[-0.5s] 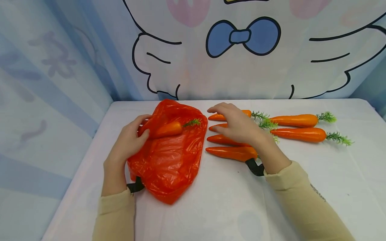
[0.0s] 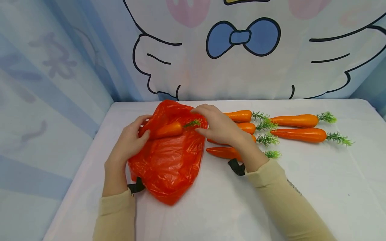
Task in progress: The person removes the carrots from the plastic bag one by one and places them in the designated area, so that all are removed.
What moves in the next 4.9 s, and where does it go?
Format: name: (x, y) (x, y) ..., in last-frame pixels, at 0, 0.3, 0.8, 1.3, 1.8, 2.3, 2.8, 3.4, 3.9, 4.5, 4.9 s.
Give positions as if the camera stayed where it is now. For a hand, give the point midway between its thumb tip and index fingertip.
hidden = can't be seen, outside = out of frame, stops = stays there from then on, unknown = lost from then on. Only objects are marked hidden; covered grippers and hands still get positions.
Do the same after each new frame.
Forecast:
orange carrot with green leaves: (169, 131) (169, 131) (169, 131) (169, 131) (169, 131) (167, 132) (166, 133) (171, 129) (181, 125) (197, 124) (222, 123)
right hand: (194, 122) (187, 124) (177, 126) (173, 128) (169, 129) (172, 133) (171, 133) (176, 129) (186, 125) (203, 125) (228, 123)

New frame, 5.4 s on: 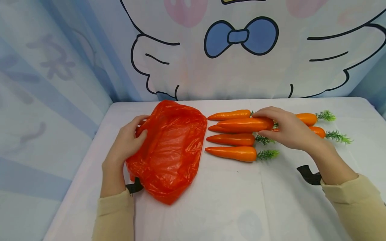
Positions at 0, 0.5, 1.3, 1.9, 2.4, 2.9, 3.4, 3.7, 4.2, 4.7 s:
orange carrot with green leaves: (250, 125) (278, 133) (310, 147) (315, 152) (309, 150) (309, 148) (307, 147) stops
right hand: (256, 126) (283, 135) (315, 149) (319, 153) (314, 151) (317, 150) (317, 150) (315, 148) (316, 147) (313, 139)

